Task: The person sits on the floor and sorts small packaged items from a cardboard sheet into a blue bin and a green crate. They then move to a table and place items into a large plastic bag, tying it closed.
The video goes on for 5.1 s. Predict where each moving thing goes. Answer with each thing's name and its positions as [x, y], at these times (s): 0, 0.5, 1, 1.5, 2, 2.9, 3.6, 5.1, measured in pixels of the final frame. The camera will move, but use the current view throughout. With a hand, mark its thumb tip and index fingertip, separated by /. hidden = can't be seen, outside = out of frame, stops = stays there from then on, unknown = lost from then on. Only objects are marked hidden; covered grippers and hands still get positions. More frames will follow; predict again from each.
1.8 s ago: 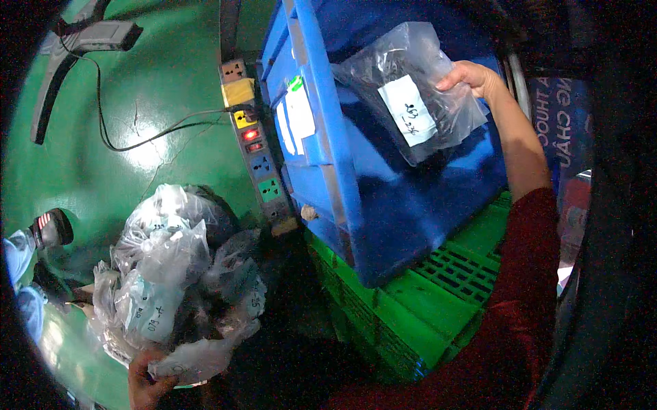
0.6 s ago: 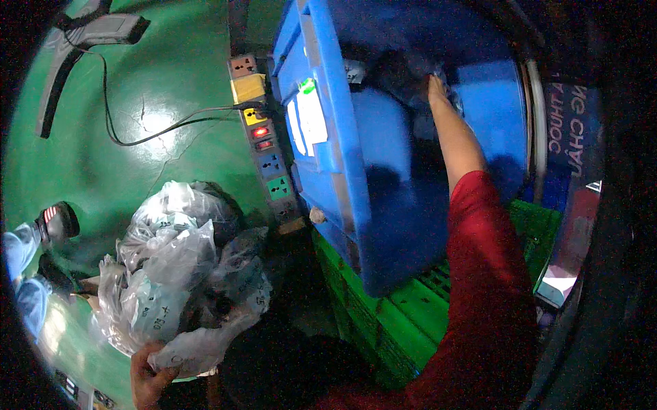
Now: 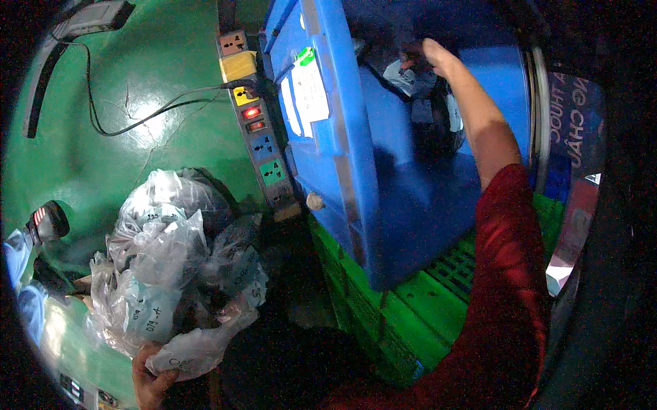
long cloudy plastic bag: [198, 348] [197, 351] [200, 352] [198, 352] [197, 347] [206, 341] [206, 343] [172, 271]
small crinkled parts bag: hidden [427, 113] [405, 141] [408, 140] [401, 147] [401, 147] hidden hidden
small dark bag with pale label: [453, 118] [453, 118] [453, 118] [453, 118] [453, 118] [433, 112] [419, 126] [401, 139]
left hand: [169, 371]/[145, 340] [170, 377]/[146, 345] [170, 376]/[151, 350] [174, 378]/[163, 358] [167, 368]/[154, 345] [171, 369]/[152, 339] [174, 367]/[159, 344] [126, 397]/[90, 337]
right hand: [406, 46]/[405, 56] [419, 115]/[422, 116] [424, 161]/[419, 160] [411, 172]/[401, 174] [434, 122]/[436, 117] [421, 112]/[426, 110] [413, 118]/[416, 119] [407, 86]/[406, 81]

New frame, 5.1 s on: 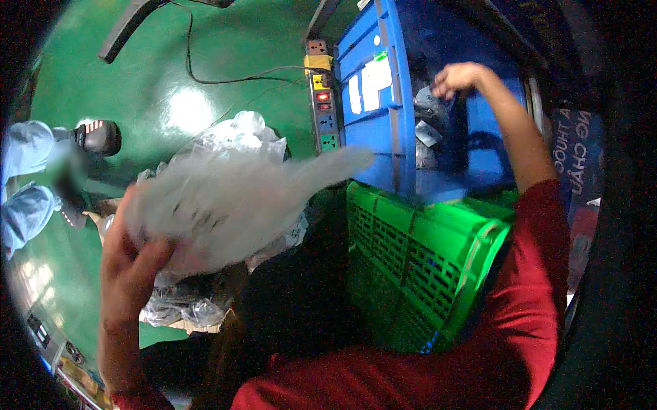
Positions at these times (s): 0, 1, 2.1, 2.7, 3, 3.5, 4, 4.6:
long cloudy plastic bag: [221, 205] [429, 120] hidden hidden hidden hidden hidden hidden
clear bag labeled 079-A: [222, 187] [222, 187] [492, 91] hidden hidden hidden hidden hidden
clear bag of long black parts: hidden hidden [217, 201] [205, 211] [194, 219] [185, 218] [213, 277] [206, 260]
clear bag labeled 232: hidden [165, 273] [165, 273] [165, 273] [165, 273] [175, 267] [190, 242] [154, 236]
left hand: [159, 239]/[150, 183] [150, 243]/[138, 214] [210, 190]/[185, 149] [182, 182]/[179, 167] [150, 205]/[145, 194] [173, 248]/[165, 234] [188, 214]/[185, 199] [93, 283]/[85, 264]
right hand: [434, 97]/[434, 97] [442, 110]/[436, 96] [507, 111]/[500, 85] [431, 80]/[442, 77] [255, 224]/[233, 181] [190, 231]/[198, 198] [229, 296]/[216, 271] [193, 229]/[185, 219]

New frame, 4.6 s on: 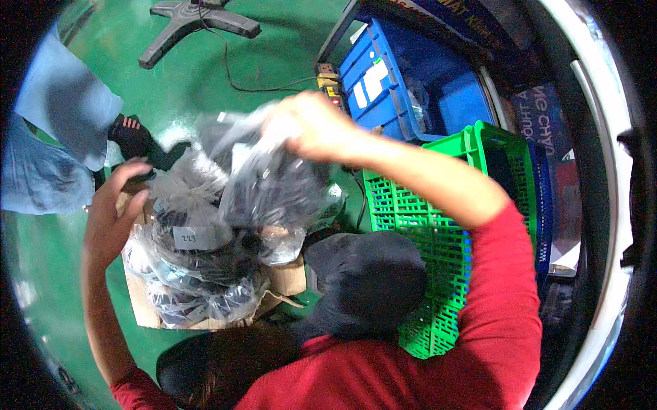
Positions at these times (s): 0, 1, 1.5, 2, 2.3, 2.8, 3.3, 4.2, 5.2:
clear bag of long black parts: [275, 184] [445, 139] [430, 117] hidden hidden hidden hidden hidden hidden
clear bag labeled 232: [241, 143] [438, 144] [430, 121] hidden hidden hidden hidden hidden hidden
dark parts bag with blue label: hidden [269, 144] [269, 144] [257, 145] [239, 162] [195, 210] [297, 58] [432, 105] [417, 91]
clear bag labeled 223: [192, 217] [192, 217] [192, 217] [192, 217] [194, 221] [182, 227] [339, 107] [435, 127] [421, 108]
clear bag labeled 046: [314, 190] [314, 190] [314, 190] [314, 190] [314, 190] [314, 190] [314, 190] [314, 190] [329, 164]
left hand: [141, 196]/[144, 169] [108, 346]/[108, 338] [141, 276]/[139, 257] [143, 255]/[144, 245] [185, 210]/[172, 194] [192, 237]/[189, 227] [99, 218]/[98, 196] [139, 294]/[134, 284] [308, 218]/[299, 193]
right hand: [281, 137]/[272, 133] [450, 136]/[452, 128] [439, 86]/[446, 83] [270, 147]/[278, 120] [277, 164]/[272, 148] [229, 246]/[210, 242] [413, 92]/[390, 65] [446, 106]/[442, 101] [362, 162]/[351, 149]

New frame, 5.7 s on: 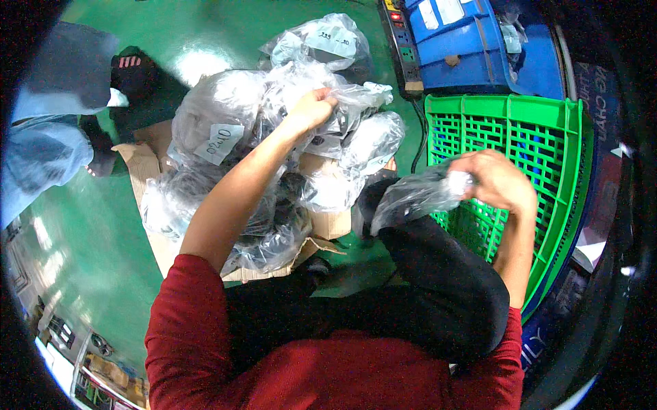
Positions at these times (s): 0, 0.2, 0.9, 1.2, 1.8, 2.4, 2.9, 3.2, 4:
clear bag labeled 046: [416, 197] [386, 183] [341, 193] [348, 178] [363, 134] [580, 46] [498, 78] [510, 62] hidden
small clear bag of black pieces: [344, 111] [345, 112] [326, 176] [333, 140] [336, 112] [571, 29] [492, 71] [507, 56] hidden
clear bag labeled 333: [323, 48] [323, 48] [323, 48] [343, 63] [325, 77] hidden [510, 23] [510, 23] hidden
small translucent parts bag: hidden hidden hidden hidden hidden [296, 58] [296, 58] [296, 58] [367, 60]
crumpled clear bag with pale label: [293, 92] [293, 92] [293, 92] [293, 92] [293, 92] [293, 92] [293, 92] [293, 92] [307, 120]
left hand: [335, 101]/[334, 95] [332, 101]/[332, 93] [326, 20]/[309, 16] [338, 52]/[332, 45] [316, 99]/[335, 63] [93, 199]/[91, 178] [97, 192]/[97, 171] [190, 143]/[187, 125] [299, 125]/[295, 103]
right hand: [466, 198]/[460, 183] [429, 180]/[415, 165] [386, 175]/[369, 171] [397, 157]/[393, 92] [370, 87]/[363, 72] unknown

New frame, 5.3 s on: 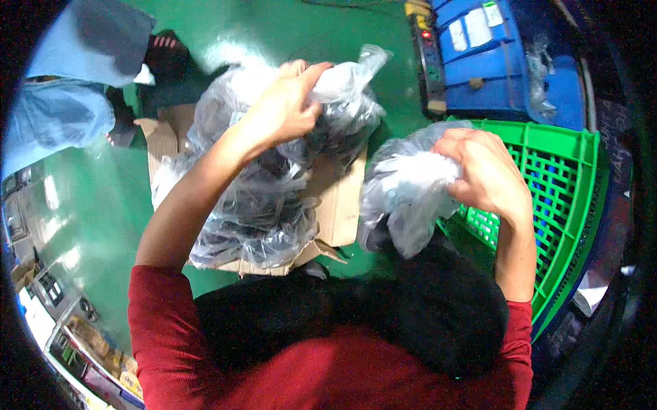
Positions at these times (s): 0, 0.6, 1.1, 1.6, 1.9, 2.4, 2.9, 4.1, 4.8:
small translucent parts bag: [411, 210] hidden [569, 89] [541, 113] [543, 84] hidden hidden hidden hidden
crumpled clear bag with pale label: [406, 184] hidden [567, 77] [539, 102] [541, 74] hidden hidden hidden hidden
small oval shiny parts bag: [400, 169] [601, 67] [574, 106] [542, 124] [546, 97] hidden hidden hidden hidden
small whitish plastic packet: [388, 200] [536, 115] [568, 93] [540, 116] hidden hidden hidden hidden hidden
knotted clear bag of dark parts: [344, 100] [487, 18] [531, 80] [531, 80] [531, 80] hidden hidden hidden hidden
clear bag labeled 02410: [234, 102] [234, 102] [234, 102] [234, 102] [234, 102] [241, 108] [284, 173] [326, 242] [294, 250]
clear bag of black rings: hidden hidden [222, 184] [222, 184] [222, 184] [222, 184] [250, 201] [269, 251] [255, 267]
clear parts bag with blue handwritten tag: hidden hidden hidden hidden hidden [193, 211] [193, 211] [224, 195] [234, 207]

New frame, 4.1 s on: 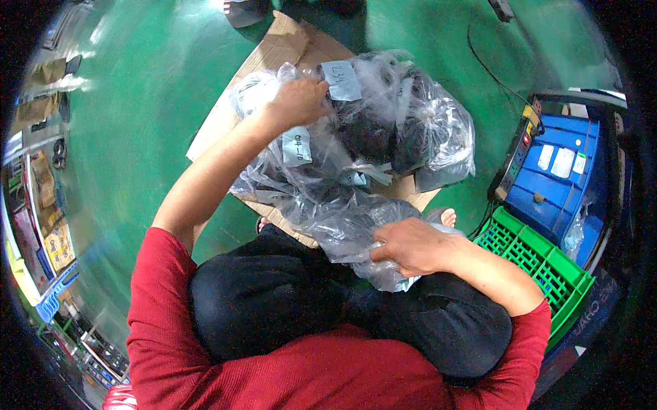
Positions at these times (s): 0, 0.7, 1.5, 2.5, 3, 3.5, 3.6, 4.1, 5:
clear bag labeled 02410: [385, 246] [356, 236] [494, 224] hidden hidden hidden hidden hidden hidden
clear bag of black rings: [334, 223] [315, 231] [508, 183] hidden hidden hidden hidden hidden hidden
clear parts bag with blue handwritten tag: [306, 143] [307, 160] [474, 122] hidden hidden hidden hidden hidden hidden
large knotted bag with blue label: [259, 94] [259, 94] [259, 94] [259, 94] [259, 94] [259, 94] [259, 94] [274, 106] [301, 181]
oblong knotted bag of black parts: hidden [257, 171] [257, 171] [257, 171] [257, 171] [257, 171] [257, 171] [272, 179] [316, 213]
left hand: [320, 105]/[316, 96] [314, 143]/[292, 132] [420, 109]/[449, 3] unknown
right hand: [394, 263]/[378, 257] [364, 249]/[320, 228] [525, 210]/[532, 164] [558, 177]/[557, 175] [599, 184]/[599, 181] [375, 95]/[372, 73] [271, 97]/[294, 55] [283, 99]/[294, 66] [302, 144]/[279, 112]

